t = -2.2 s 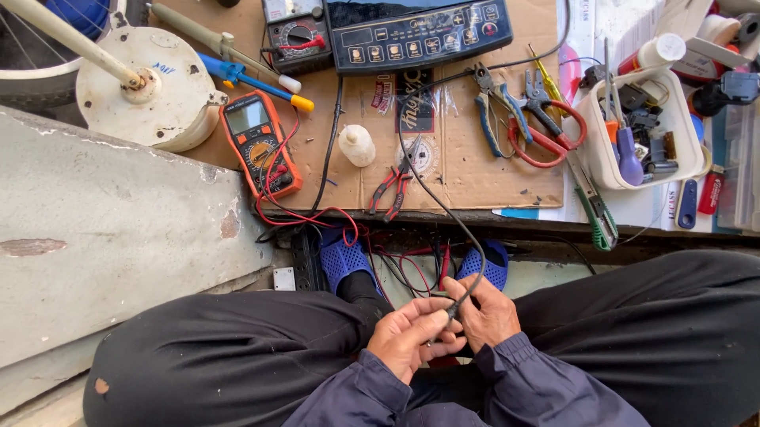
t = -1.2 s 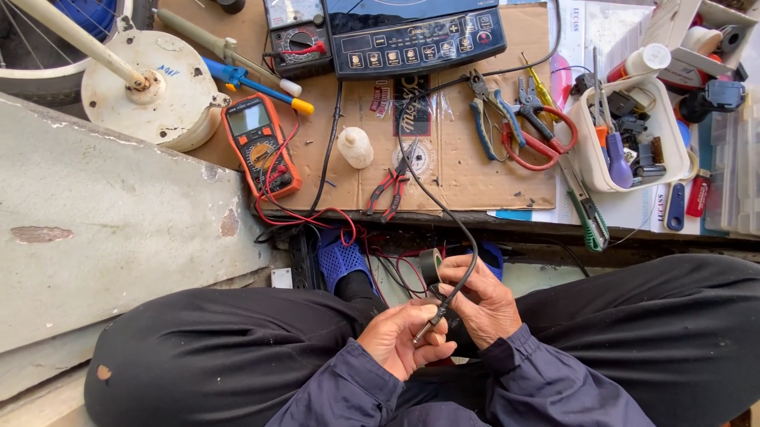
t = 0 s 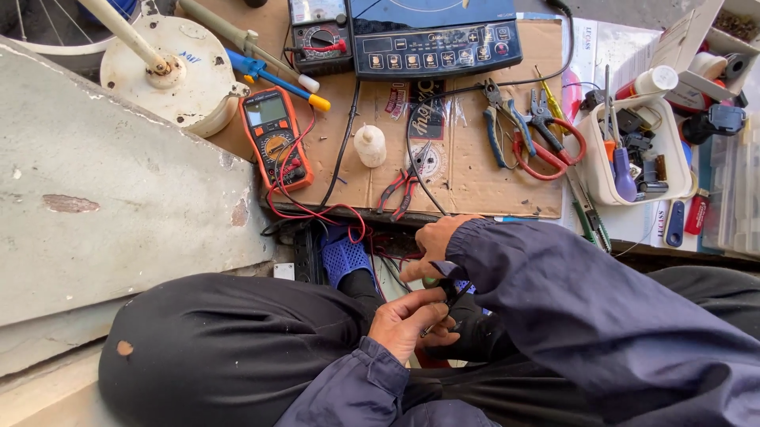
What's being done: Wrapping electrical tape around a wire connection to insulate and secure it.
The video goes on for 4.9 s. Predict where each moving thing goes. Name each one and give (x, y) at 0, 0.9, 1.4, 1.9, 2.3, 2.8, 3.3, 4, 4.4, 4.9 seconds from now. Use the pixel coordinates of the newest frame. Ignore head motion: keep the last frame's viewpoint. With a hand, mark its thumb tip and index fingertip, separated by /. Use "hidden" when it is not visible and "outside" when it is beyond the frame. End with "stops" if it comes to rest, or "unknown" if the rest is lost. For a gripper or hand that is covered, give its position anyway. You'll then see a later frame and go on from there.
black electrical tape roll with green core: (435, 278) (472, 302) (448, 279) (459, 268) (459, 292) (463, 279) (454, 280) (435, 281) (450, 321) (458, 297)
left hand: (440, 309)/(446, 296) (443, 299)/(451, 288) (449, 307)/(466, 311) (446, 304)/(455, 291) (433, 287)/(441, 275) (435, 291)/(447, 283) (453, 305)/(469, 313) (441, 279)/(450, 272) (480, 341)/(462, 279) (461, 309)/(437, 284)
right hand: (407, 279)/(439, 262) (487, 312)/(481, 309) (472, 294)/(459, 282) (473, 231)/(470, 252) (475, 310)/(476, 288) (471, 305)/(465, 280) (478, 300)/(470, 271) (470, 290)/(467, 294) (464, 276)/(463, 279) (460, 278)/(456, 275)

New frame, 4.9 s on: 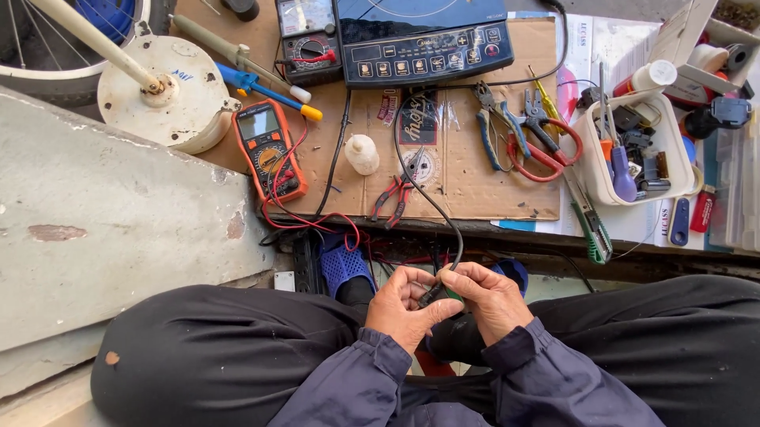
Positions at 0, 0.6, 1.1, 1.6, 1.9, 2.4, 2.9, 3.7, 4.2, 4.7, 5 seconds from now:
black electrical tape roll with green core: (451, 297) (421, 271) (424, 260) (458, 297) (457, 298) (453, 302) (449, 291) (447, 276) (434, 267) (436, 268) (452, 291)
left hand: (454, 308)/(431, 284) (443, 290)/(417, 261) (424, 274)/(425, 258) (434, 295)/(434, 273) (435, 302)/(436, 283) (427, 300)/(428, 287) (427, 295)/(429, 284) (427, 288)/(423, 280) (433, 295)/(440, 295) (436, 291)/(436, 280) (431, 287)/(433, 267)
right hand: (453, 278)/(450, 275) (452, 276)/(446, 274) (451, 276)/(454, 285) (461, 268)/(457, 274) (463, 271)/(454, 270) (478, 268)/(459, 288) (448, 293)/(448, 299) (449, 290)/(450, 292) (447, 285)/(438, 270) (468, 285)/(443, 242) (449, 277)/(438, 274)

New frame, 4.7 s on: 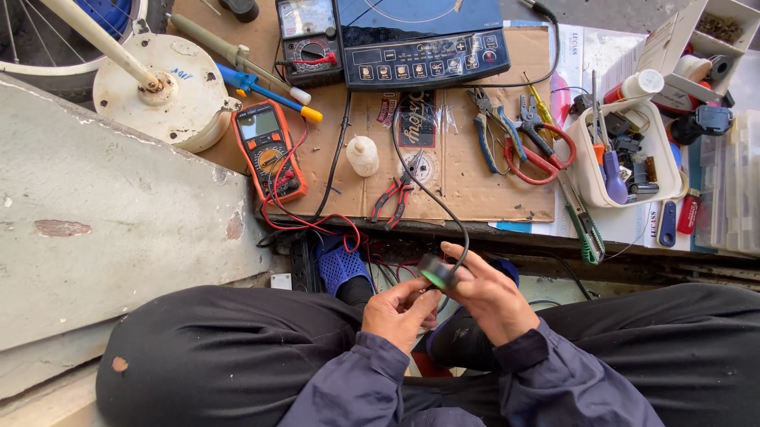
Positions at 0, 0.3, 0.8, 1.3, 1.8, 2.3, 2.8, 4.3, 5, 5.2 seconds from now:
black electrical tape roll with green core: (436, 273) (451, 297) (446, 291) (441, 284) (439, 272) (453, 284) (454, 292) (455, 281) stops
left hand: (435, 297)/(435, 285) (431, 292)/(433, 272) (435, 295)/(441, 298) (434, 299)/(449, 308) (440, 300)/(437, 299) (431, 296)/(426, 288) (432, 291)/(427, 281) (444, 310)/(440, 299) (435, 299)/(434, 280) (435, 294)/(433, 281)
right hand: (469, 291)/(443, 247) (448, 282)/(437, 279) (456, 296)/(435, 281) (457, 300)/(436, 279) (463, 309)/(447, 259) (475, 275)/(453, 267) (456, 280)/(451, 289) (449, 245)/(453, 258) (462, 280)/(452, 276) (463, 287)/(470, 284)

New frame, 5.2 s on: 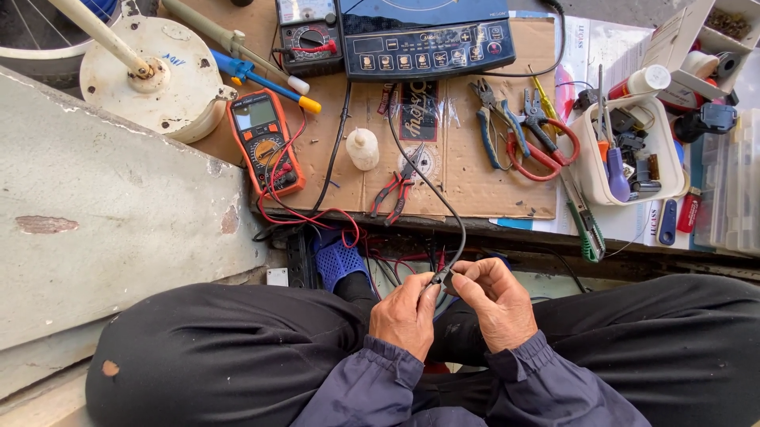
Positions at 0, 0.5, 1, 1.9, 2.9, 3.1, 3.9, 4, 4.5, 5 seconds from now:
black electrical tape roll with green core: (454, 282) (460, 281) (443, 275) (428, 261) (446, 275) (449, 283) (461, 292) (461, 293) (462, 287) (455, 279)
black cable with metal jack plugs: (423, 178) (420, 180) (420, 182) (425, 178) (403, 179) (404, 180) (404, 182) (403, 181) (415, 183) (413, 180)
left hand: (433, 291)/(431, 278) (433, 290)/(434, 286) (434, 289)/(439, 308) (436, 308)/(432, 289) (433, 297)/(429, 274) (430, 299)/(431, 273) (428, 299)/(435, 297) (429, 302)/(430, 295) (434, 299)/(433, 297) (435, 298)/(439, 297)
right hand: (461, 284)/(468, 281) (458, 295)/(469, 279) (457, 291)/(462, 276) (458, 272)/(452, 269) (465, 256)/(455, 285) (446, 256)/(443, 279) (452, 310)/(470, 308) (452, 310)/(469, 307) (454, 295)/(468, 300) (449, 291)/(456, 288)

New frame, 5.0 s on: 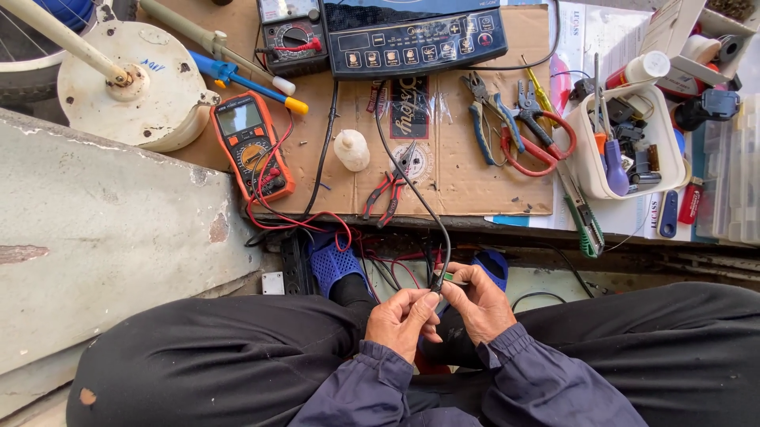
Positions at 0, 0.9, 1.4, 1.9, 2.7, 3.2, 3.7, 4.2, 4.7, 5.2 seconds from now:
black electrical tape roll with green core: (451, 279) (419, 256) (427, 256) (441, 269) (460, 287) (442, 278) (424, 268) (443, 275) hidden hidden
left hand: (431, 299)/(436, 297) (431, 301)/(424, 284) (426, 294)/(420, 278) (428, 291)/(428, 289) (427, 290)/(432, 288) (429, 293)/(442, 296) (428, 288)/(443, 294) (426, 294)/(424, 275) (434, 298)/(422, 294) (431, 297)/(433, 294)
right hand: (446, 291)/(453, 287) (486, 254)/(467, 268) (418, 268)/(429, 254) (443, 286)/(464, 303) (448, 286)/(451, 291) (450, 288)/(445, 288) (451, 283)/(441, 260) (424, 242)/(439, 263) (443, 280)/(457, 287) (447, 287)/(448, 268)

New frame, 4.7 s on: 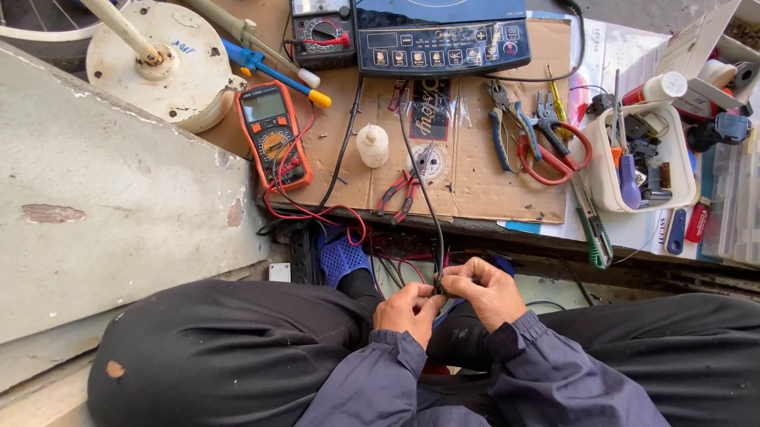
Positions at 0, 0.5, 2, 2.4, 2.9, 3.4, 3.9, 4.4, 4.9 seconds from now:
black electrical tape roll with green core: hidden hidden (428, 267) (454, 276) (448, 276) (442, 275) (437, 274) (426, 269) (443, 279)
black cable with metal jack plugs: (420, 179) (421, 182) (420, 176) (447, 172) (432, 177) (422, 176) (415, 176) (429, 173) (450, 171)
left hand: (441, 301)/(429, 295) (440, 299)/(440, 297) (438, 295)/(443, 286) (436, 288)/(436, 268) (437, 291)/(444, 286) (427, 284)/(438, 288) (432, 290)/(445, 294) (440, 295)/(442, 291) (426, 291)/(422, 276)
right hand: (452, 283)/(466, 291) (455, 291)/(457, 272) (455, 263)/(436, 241) (427, 248)/(447, 260) (453, 276)/(442, 268) (453, 279)/(451, 271) (455, 280)/(454, 270) (455, 275)/(440, 251) (428, 257)/(441, 262)

